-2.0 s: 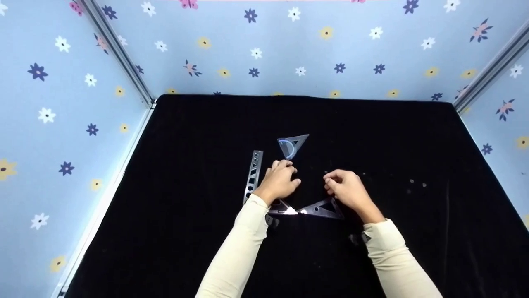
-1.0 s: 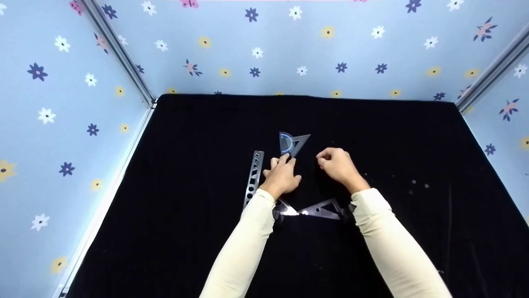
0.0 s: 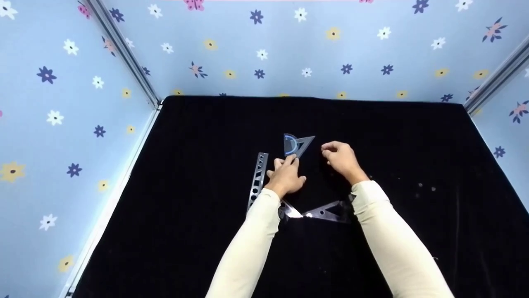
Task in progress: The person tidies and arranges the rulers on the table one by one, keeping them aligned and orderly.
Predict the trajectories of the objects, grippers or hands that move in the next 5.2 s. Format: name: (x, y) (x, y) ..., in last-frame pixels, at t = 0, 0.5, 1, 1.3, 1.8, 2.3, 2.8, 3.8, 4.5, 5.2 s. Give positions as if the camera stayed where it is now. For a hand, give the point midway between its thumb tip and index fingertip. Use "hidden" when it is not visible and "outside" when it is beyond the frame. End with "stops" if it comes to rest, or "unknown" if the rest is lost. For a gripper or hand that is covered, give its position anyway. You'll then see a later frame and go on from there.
clear gray triangle set square: (303, 145) (306, 146) (308, 148) (309, 149) (309, 149) (312, 150) (315, 152) (318, 155) (319, 158) (321, 159)
blue semicircular protractor: (290, 144) (293, 145) (300, 148) stops
right hand: (317, 147) (315, 144) (313, 145) (314, 145) (313, 144) (319, 144) (324, 145) (330, 150) (330, 155) (331, 160)

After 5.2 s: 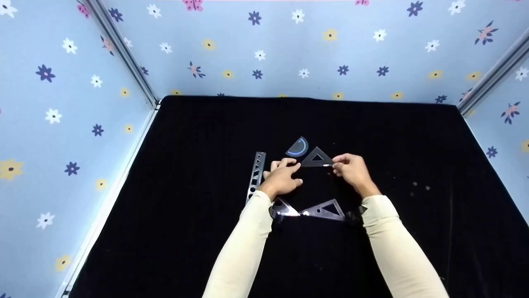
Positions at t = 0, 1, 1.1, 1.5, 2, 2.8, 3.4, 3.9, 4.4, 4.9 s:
clear gray triangle set square: (317, 158) (320, 156) (320, 156) (320, 156) (321, 153) (322, 154) (323, 158) (323, 160) (325, 163) (331, 168)
left hand: (295, 167) (295, 167) (295, 166) (295, 166) (297, 162) (299, 158) (300, 160) (300, 163) (303, 167) (308, 171)
right hand: (327, 160) (332, 158) (332, 157) (332, 157) (333, 157) (334, 158) (335, 160) (336, 161) (339, 163) (344, 167)

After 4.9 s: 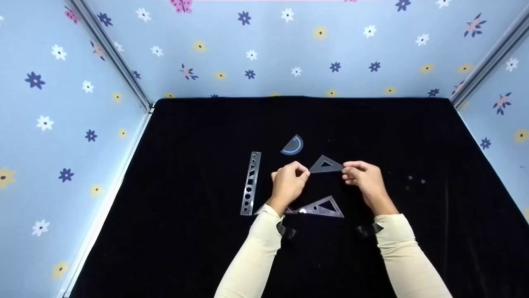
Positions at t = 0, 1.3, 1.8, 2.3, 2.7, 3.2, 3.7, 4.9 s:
clear gray triangle set square: (326, 165) (339, 179) (345, 182) (351, 187) (354, 188) (359, 190) (364, 195) (367, 202)
left hand: (303, 169) (315, 185) (322, 187) (327, 193) (329, 193) (334, 196) (340, 200) (346, 210)
right hand: (339, 163) (353, 175) (361, 178) (365, 184) (367, 186) (373, 189) (381, 194) (382, 202)

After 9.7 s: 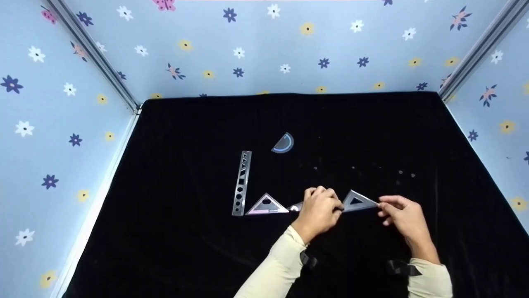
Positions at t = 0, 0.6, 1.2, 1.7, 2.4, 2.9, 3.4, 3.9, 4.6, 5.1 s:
left hand: (336, 206) (336, 206) (335, 206) (336, 206) (335, 204) (325, 193) (313, 185) (303, 180) (299, 176) (296, 177)
right hand: (374, 198) (375, 196) (376, 196) (375, 196) (375, 195) (375, 195) (374, 194) (364, 185) (339, 171) (326, 165)

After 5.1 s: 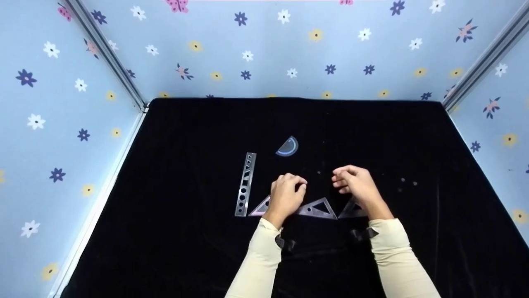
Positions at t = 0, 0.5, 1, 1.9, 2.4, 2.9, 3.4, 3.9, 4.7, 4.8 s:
left hand: (300, 180) (294, 174) (287, 171) (278, 159) stops
right hand: (329, 169) (321, 166) (313, 161) (303, 150) (298, 144) (294, 137) (289, 137) (291, 138) (296, 141) (296, 142)

